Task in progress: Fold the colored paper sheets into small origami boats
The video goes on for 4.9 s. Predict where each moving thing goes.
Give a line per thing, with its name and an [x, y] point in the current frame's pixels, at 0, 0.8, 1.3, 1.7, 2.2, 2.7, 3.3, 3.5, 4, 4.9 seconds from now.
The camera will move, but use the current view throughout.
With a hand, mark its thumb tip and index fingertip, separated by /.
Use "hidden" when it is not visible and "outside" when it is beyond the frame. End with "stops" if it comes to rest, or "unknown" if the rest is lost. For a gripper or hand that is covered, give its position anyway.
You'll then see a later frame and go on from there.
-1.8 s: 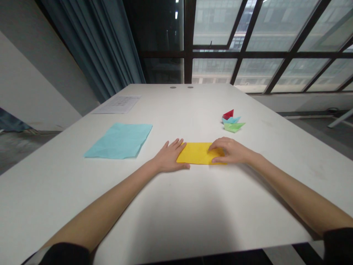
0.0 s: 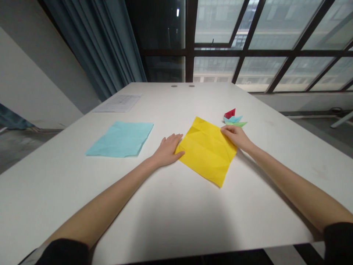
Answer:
yellow paper sheet: [207, 149] [199, 146] [201, 142] [201, 141] [200, 150] [200, 148] [200, 148] [200, 149] [202, 150] [200, 152]
left hand: [185, 152]/[183, 136] [177, 142]/[175, 137] [176, 141]/[178, 135] [173, 140]/[176, 138] [171, 140]/[176, 140] [179, 138]/[180, 138] [195, 151]/[195, 140] [196, 152]/[192, 139] [189, 150]/[179, 134] [181, 140]/[178, 133]
right hand: [221, 130]/[219, 133] [217, 142]/[217, 135] [220, 141]/[219, 138] [222, 141]/[219, 139] [227, 140]/[219, 140] [222, 137]/[214, 137] [203, 153]/[198, 140] [203, 157]/[201, 139] [217, 157]/[214, 136] [217, 146]/[213, 148]

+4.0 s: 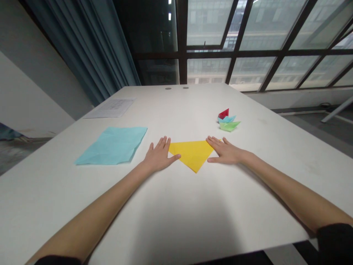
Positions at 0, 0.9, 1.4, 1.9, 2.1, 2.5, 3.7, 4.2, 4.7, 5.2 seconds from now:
yellow paper sheet: [193, 154] [190, 157] [198, 147] [197, 149] [196, 148] [194, 153] stops
left hand: [180, 155]/[170, 139] [171, 146]/[169, 138] [174, 148]/[163, 134] [177, 161]/[172, 141] unknown
right hand: [209, 161]/[205, 139] [206, 151]/[203, 152] [216, 134]/[215, 133] [212, 145]/[207, 139] [211, 146]/[208, 139] [210, 147]/[213, 150] [218, 145]/[212, 145] [214, 144]/[206, 144] [196, 157]/[191, 144] [199, 162]/[197, 142]

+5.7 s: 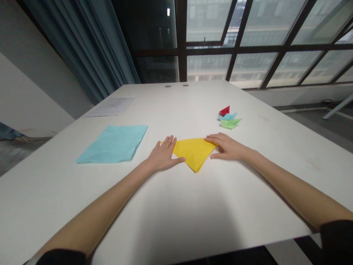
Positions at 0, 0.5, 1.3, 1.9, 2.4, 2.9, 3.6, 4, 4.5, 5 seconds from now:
yellow paper sheet: [194, 152] [195, 152] [201, 144] [199, 142] [194, 141] [194, 142] [194, 141] [194, 147] [197, 154] [192, 151]
right hand: [212, 159]/[205, 140] [212, 153]/[206, 140] [220, 129]/[217, 133] [218, 128]/[216, 133] [216, 135]/[217, 128] [212, 138]/[209, 133] [213, 137]/[210, 132] [211, 137]/[209, 135] [207, 142]/[204, 140] [206, 149]/[199, 135]

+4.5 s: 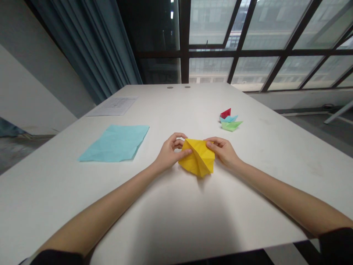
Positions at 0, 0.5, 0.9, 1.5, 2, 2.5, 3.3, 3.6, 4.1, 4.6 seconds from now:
yellow paper sheet: [197, 156] [192, 153] [192, 150] [200, 156] [194, 151] stops
left hand: [193, 152]/[187, 142] [188, 143]/[183, 144] [186, 144]/[181, 136] [195, 163]/[200, 161] [194, 159]/[195, 151] [191, 155]/[192, 151] [183, 150]/[182, 148] [182, 151]/[182, 149] [185, 155]/[186, 154] [189, 158]/[192, 157]
right hand: [206, 144]/[204, 143] [206, 152]/[199, 138] [203, 150]/[204, 136] [207, 146]/[205, 137] [202, 154]/[198, 150] [203, 152]/[199, 150] [208, 149]/[205, 144] [208, 149]/[206, 146] [211, 151]/[205, 152] [202, 156]/[198, 151]

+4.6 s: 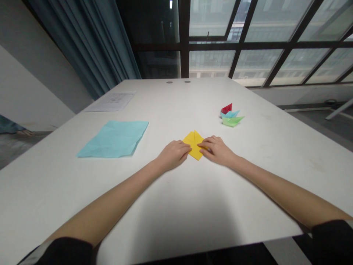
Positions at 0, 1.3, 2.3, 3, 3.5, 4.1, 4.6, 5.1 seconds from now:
yellow paper sheet: [195, 145] [195, 145] [196, 145] [197, 142] [195, 129] [203, 123] [196, 143] [196, 144]
left hand: [188, 153]/[191, 152] [183, 151]/[187, 151] [182, 148]/[186, 144] [185, 144]/[183, 143] [185, 142]/[177, 134] [183, 141]/[178, 136] [183, 144]/[187, 142] [188, 149]/[188, 150]
right hand: [201, 151]/[198, 146] [202, 150]/[199, 146] [204, 155]/[197, 155] [202, 153]/[199, 153] [201, 143]/[209, 130] [213, 134]/[213, 131] [201, 154]/[197, 152] [205, 144]/[204, 145]

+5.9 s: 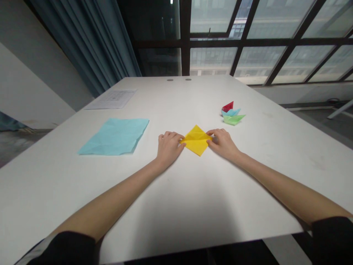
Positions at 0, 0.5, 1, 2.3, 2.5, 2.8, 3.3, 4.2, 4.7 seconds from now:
yellow paper sheet: [197, 140] [196, 145] [195, 144] [197, 147] [197, 147] [197, 147] [196, 147] [196, 140] [197, 141]
left hand: [184, 143]/[184, 140] [184, 147]/[189, 147] [187, 146]/[188, 146] [186, 147]/[192, 147] [187, 148]/[192, 147] [187, 147]/[191, 147] [190, 147]/[190, 145] [193, 143]/[191, 134] [197, 143]/[196, 134]
right hand: [209, 141]/[206, 136] [210, 144]/[203, 145] [202, 149]/[199, 145] [201, 149]/[198, 142] [201, 149]/[196, 143] [205, 149]/[198, 150] [204, 154]/[198, 156] [201, 148]/[196, 145] [197, 144]/[195, 134]

